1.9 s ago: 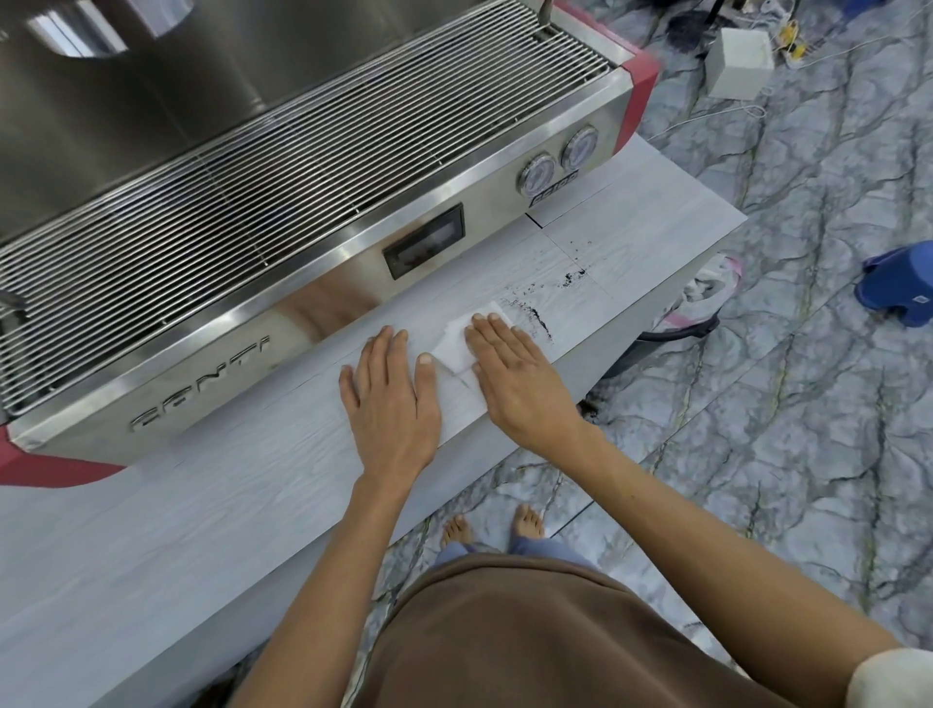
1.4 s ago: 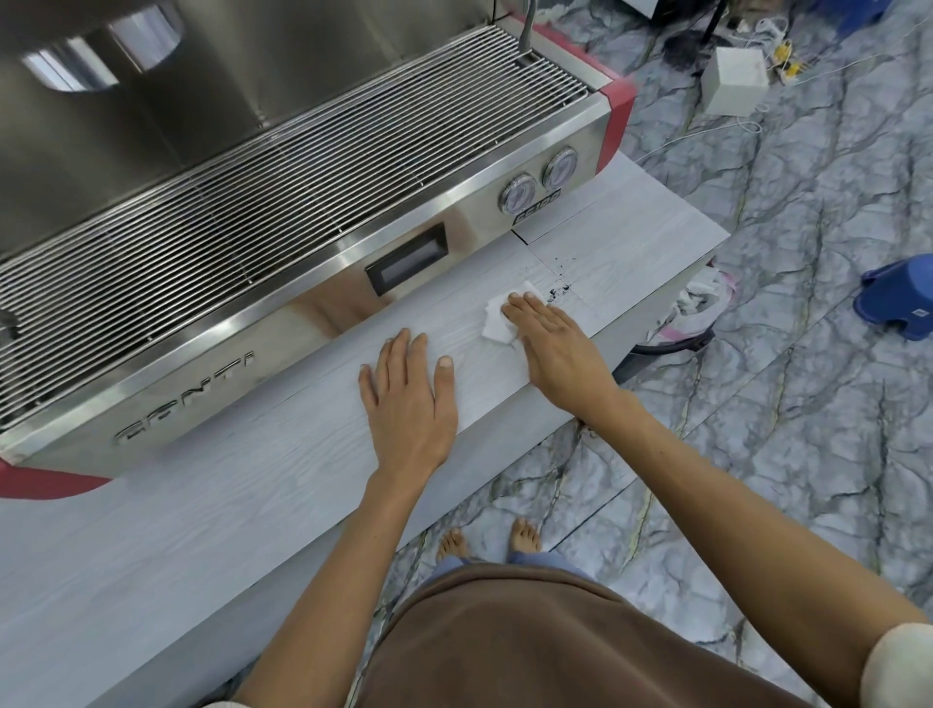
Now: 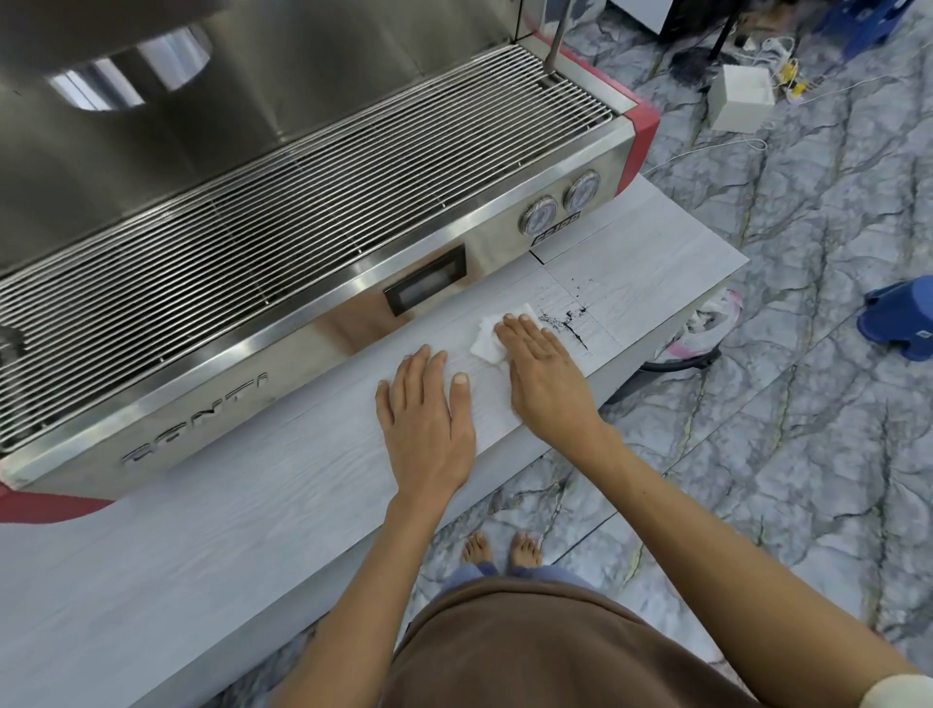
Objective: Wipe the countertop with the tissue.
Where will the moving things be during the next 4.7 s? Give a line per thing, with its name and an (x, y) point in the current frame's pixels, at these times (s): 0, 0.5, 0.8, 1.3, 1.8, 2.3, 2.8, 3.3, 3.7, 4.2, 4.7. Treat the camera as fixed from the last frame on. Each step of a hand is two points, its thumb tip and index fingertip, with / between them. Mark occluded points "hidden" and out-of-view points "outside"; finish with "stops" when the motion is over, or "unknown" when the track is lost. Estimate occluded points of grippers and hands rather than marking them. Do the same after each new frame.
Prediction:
white tissue: (503, 334) (525, 328) (504, 343) (507, 311) (547, 307) (519, 343) (529, 345) (578, 307) (593, 296) (540, 336) (574, 297)
left hand: (453, 379)/(438, 350) (456, 379)/(441, 352) (455, 378)/(439, 351) (480, 368)/(456, 340) (484, 364)/(461, 338) (482, 366)/(461, 338) (483, 363)/(462, 338) (510, 348)/(483, 326) stops
right hand: (520, 362)/(507, 326) (547, 353)/(534, 322) (501, 366)/(508, 336) (510, 334)/(510, 300) (561, 331)/(545, 293) (525, 373)/(518, 343) (542, 370)/(524, 342) (578, 334)/(571, 303) (602, 316)/(584, 298) (553, 362)/(531, 335) (592, 319)/(567, 287)

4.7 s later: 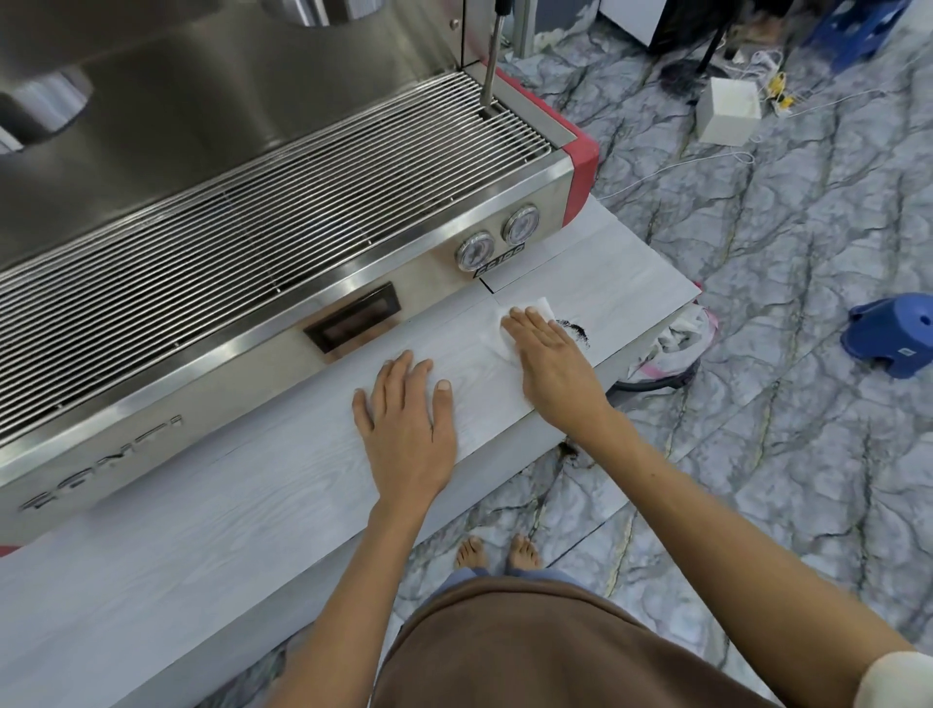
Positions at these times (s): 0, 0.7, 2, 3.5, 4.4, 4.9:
white tissue: (520, 328) (484, 378) (512, 357) (566, 312) (555, 325) (575, 294)
left hand: (437, 386)/(427, 362) (438, 384)/(427, 359) (466, 363)/(452, 343) (488, 356)/(470, 336) (493, 355)/(473, 335) (513, 360)/(482, 326)
right hand: (537, 352)/(513, 318) (496, 410)/(477, 374) (541, 366)/(517, 343) (565, 329)/(564, 309) (563, 346)/(552, 323) (592, 311)/(579, 293)

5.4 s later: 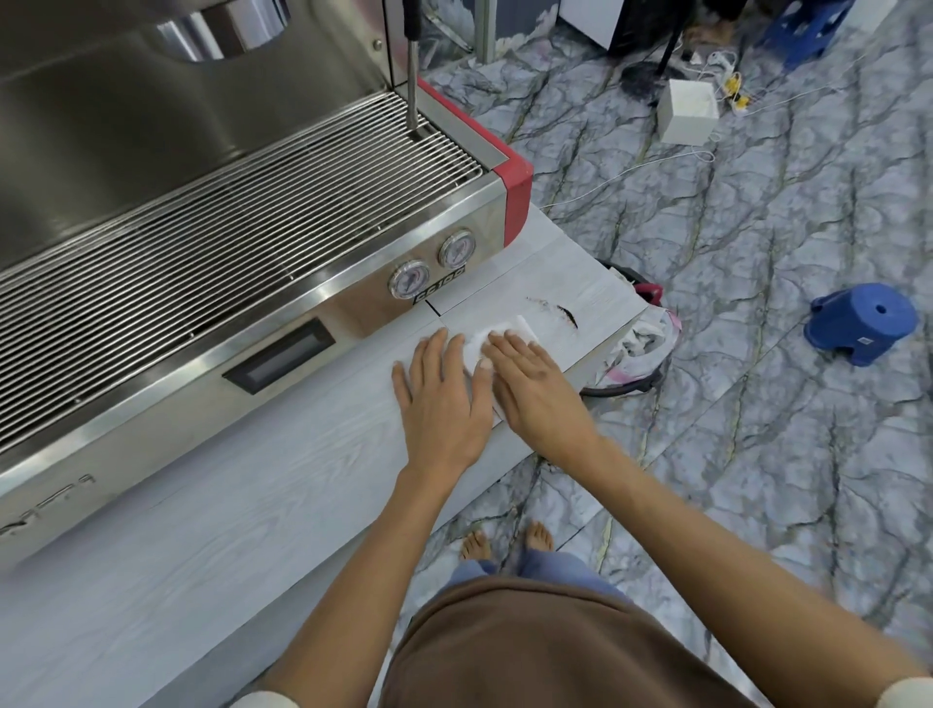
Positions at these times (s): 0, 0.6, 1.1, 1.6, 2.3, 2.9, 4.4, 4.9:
white tissue: (499, 347) (529, 314) (561, 294) (522, 338) (561, 291) (548, 320) (598, 260) (559, 305)
left hand: (480, 362)/(460, 336) (496, 348)/(474, 323) (496, 342)/(476, 320) (488, 324)/(476, 304) (491, 326)/(477, 310) (495, 324)/(483, 306) (530, 289)/(511, 280) (525, 307)/(504, 285)
right hand: (496, 377)/(491, 351) (534, 330)/(522, 310) (572, 307)/(557, 291) (537, 364)/(514, 336) (575, 308)/(556, 281) (564, 341)/(545, 319) (632, 293)/(608, 265) (569, 335)/(559, 305)

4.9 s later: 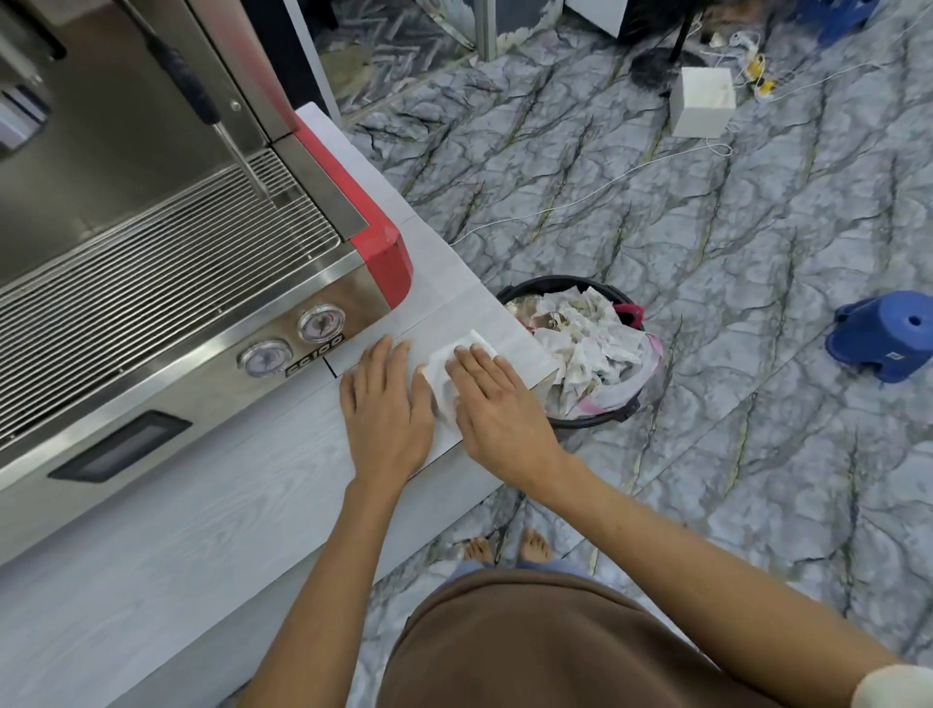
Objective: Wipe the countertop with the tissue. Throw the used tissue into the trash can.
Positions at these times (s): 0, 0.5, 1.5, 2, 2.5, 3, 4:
white tissue: (458, 366) (474, 330) (482, 354) (500, 334) (530, 320) (657, 311) (583, 330)
left hand: (412, 374)/(403, 343) (419, 379)/(401, 348) (420, 377)/(406, 349) (455, 357)/(438, 331) (508, 328)/(480, 307) (621, 305)/(596, 286) (568, 344)/(553, 335)
right hand: (465, 401)/(460, 366) (502, 359)/(481, 340) (485, 377)/(485, 351) (512, 352)/(510, 328) (553, 341)/(549, 335) (647, 316)/(651, 326) (598, 337)/(593, 334)

